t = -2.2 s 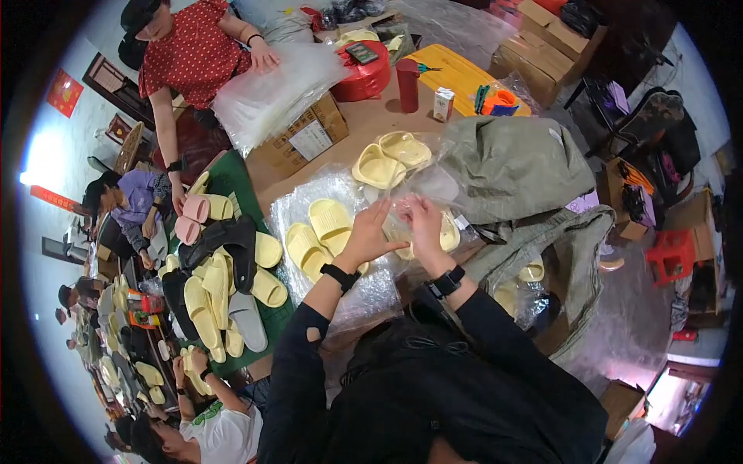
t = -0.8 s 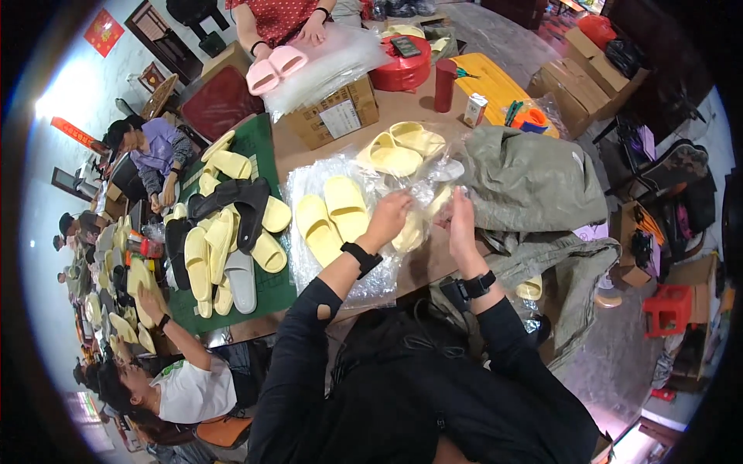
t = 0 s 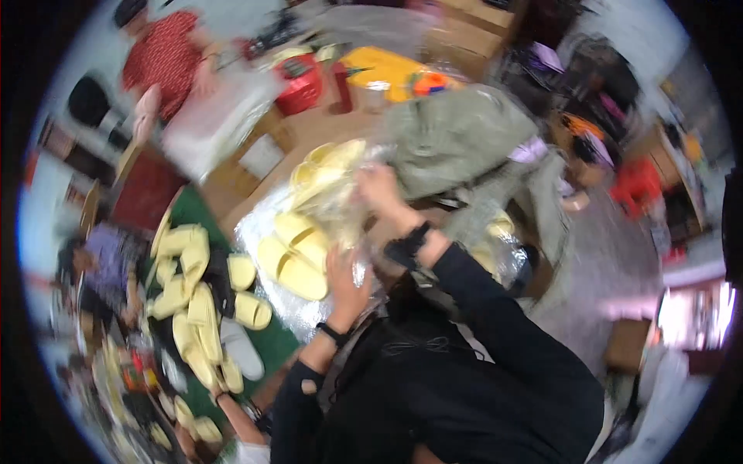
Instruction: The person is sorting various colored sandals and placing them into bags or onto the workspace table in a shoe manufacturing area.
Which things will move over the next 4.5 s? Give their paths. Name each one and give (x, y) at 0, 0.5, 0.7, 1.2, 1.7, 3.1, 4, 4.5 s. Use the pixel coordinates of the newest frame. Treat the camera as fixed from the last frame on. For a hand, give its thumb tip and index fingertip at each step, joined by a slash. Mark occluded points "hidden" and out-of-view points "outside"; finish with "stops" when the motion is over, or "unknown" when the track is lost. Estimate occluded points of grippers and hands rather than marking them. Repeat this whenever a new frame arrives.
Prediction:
bagged pair of yellow sandals: (327, 172) (400, 179) (560, 207) (606, 278) (485, 243) (476, 213) (480, 224) (480, 224)
bagged pair of yellow sandals: (342, 215) (432, 271) (574, 330) (614, 318) (526, 283) (499, 278) (505, 283) (505, 283)
green woven sack: (517, 238) (517, 238) (517, 238) (500, 237) (492, 226) (497, 250) (484, 251) (497, 259)
left hand: (365, 269)/(355, 248) (389, 293)/(389, 275) (428, 266)/(426, 258) (464, 260)/(455, 262) (418, 236)/(420, 228) (458, 275)/(458, 274) (426, 299)/(426, 290) (418, 300)/(421, 291)
right hand: (360, 174)/(359, 175) (492, 139)/(485, 138) (617, 207)/(612, 203) (636, 278)/(634, 270) (547, 235)/(544, 233) (553, 202)/(549, 194) (543, 249)/(542, 250) (555, 260)/(558, 258)

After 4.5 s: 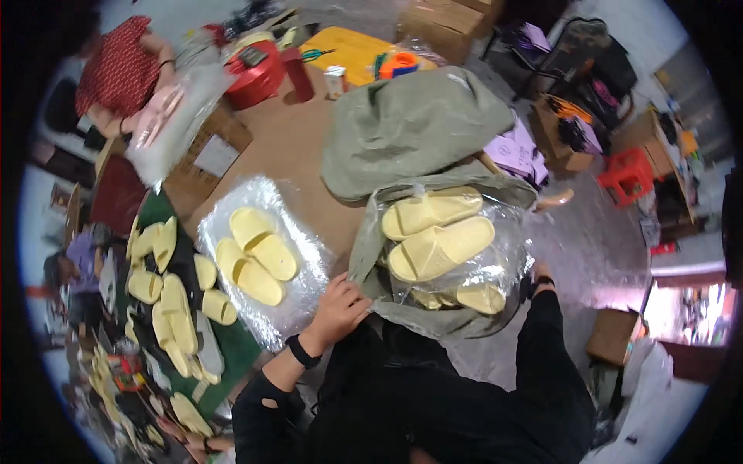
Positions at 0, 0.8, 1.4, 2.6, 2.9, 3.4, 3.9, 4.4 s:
green woven sack: (447, 255) (462, 220) (448, 241) stops
left hand: (360, 319)/(362, 310) (344, 315)/(339, 297) (284, 324)/(280, 310) (283, 324)/(281, 314) (285, 322)/(282, 309) stops
right hand: (510, 251)/(513, 248) (564, 213)/(577, 208) (296, 348)/(289, 342) (273, 317)/(263, 306) (268, 325)/(260, 314) (275, 332)/(267, 322) stops

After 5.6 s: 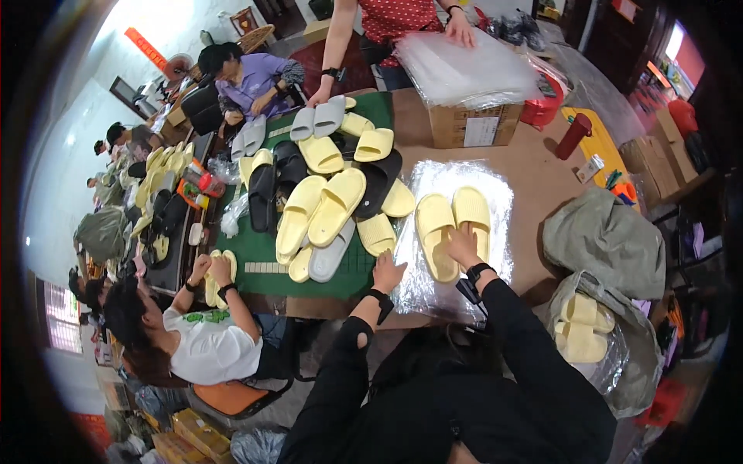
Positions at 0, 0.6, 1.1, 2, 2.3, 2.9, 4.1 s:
pair of yellow sandals: (454, 230) (451, 228) (466, 234) (475, 253) (490, 258) (459, 253) (459, 256)
pair of yellow sandals: (320, 211) (320, 211) (323, 210) (316, 136) (342, 163) (324, 172) (324, 172)
left hand: (405, 264)/(387, 250) (421, 262)/(411, 260) (364, 221)/(345, 214) (297, 140)/(304, 138) (324, 170)/(315, 164) (430, 297)/(429, 286) (425, 301)/(432, 288)
right hand: (445, 242)/(448, 230) (441, 243)/(448, 236) (466, 243)/(469, 245) (478, 268)/(481, 264) (481, 264)/(483, 264) (447, 276)/(454, 258) (451, 281)/(454, 262)

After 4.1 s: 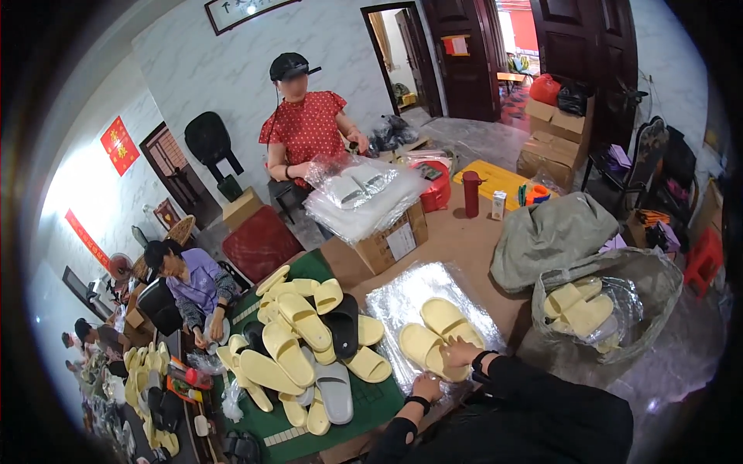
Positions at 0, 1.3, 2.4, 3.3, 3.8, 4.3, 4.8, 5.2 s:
pair of yellow sandals: (296, 334) (296, 334) (312, 317) (296, 328) stops
left hand: (439, 390)/(438, 378) (440, 387)/(438, 372) (319, 332)/(319, 338) (335, 321)/(321, 309) (429, 403)/(432, 384) (432, 412)/(434, 398) stops
right hand: (448, 362)/(441, 347) (455, 360)/(443, 340) (457, 347)/(457, 339) (452, 350)/(450, 335) stops

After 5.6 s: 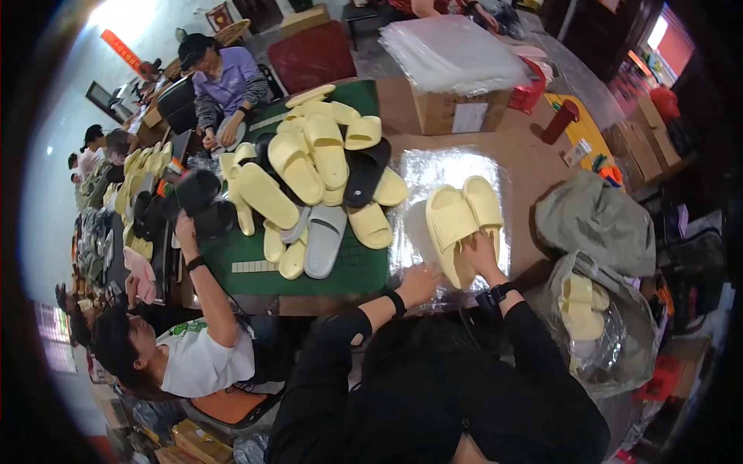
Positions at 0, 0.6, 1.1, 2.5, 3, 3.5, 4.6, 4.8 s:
pair of yellow sandals: (464, 226) (476, 312) (490, 294) (453, 224) stops
left hand: (433, 291)/(440, 277) (438, 270)/(441, 246) (434, 261)/(438, 239) (413, 279)/(406, 266) (424, 282)/(420, 288) (439, 289)/(436, 295) (420, 282)/(419, 275) (414, 281)/(409, 263)
right hand: (464, 247)/(469, 237) (490, 315)/(479, 307) (494, 296)/(489, 290) (461, 271)/(465, 274) (439, 277)/(441, 275) (450, 270)/(444, 276) (461, 279)/(464, 273) (482, 283)/(492, 268)

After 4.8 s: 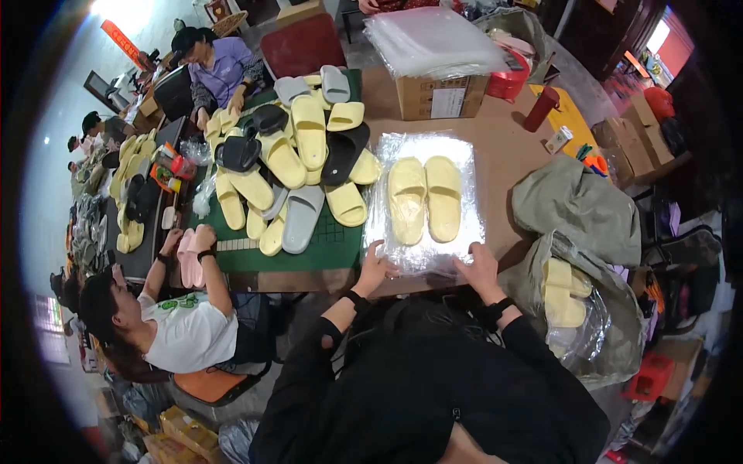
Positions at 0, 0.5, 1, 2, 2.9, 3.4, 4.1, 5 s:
pair of yellow sandals: (425, 200) (425, 200) (425, 213) (424, 219) (429, 219) (428, 224) (434, 213) (513, 161)
clear plastic bag: (425, 209) (424, 211) (425, 223) (423, 223) (427, 223) (426, 225) (436, 218) (513, 165)
left hand: (388, 259)/(383, 242) (388, 269)/(393, 242) (369, 275)/(385, 258) (385, 274)/(387, 271) (390, 256)/(393, 257) (412, 262)/(415, 261) (415, 271)/(414, 256) (417, 279)/(416, 255)
right hand: (455, 262)/(465, 248) (471, 259)/(468, 237) (469, 271)/(461, 261) (461, 269)/(462, 267) (466, 241)/(462, 245) (482, 237)/(460, 238) (449, 246)/(446, 243) (489, 200)/(488, 199)

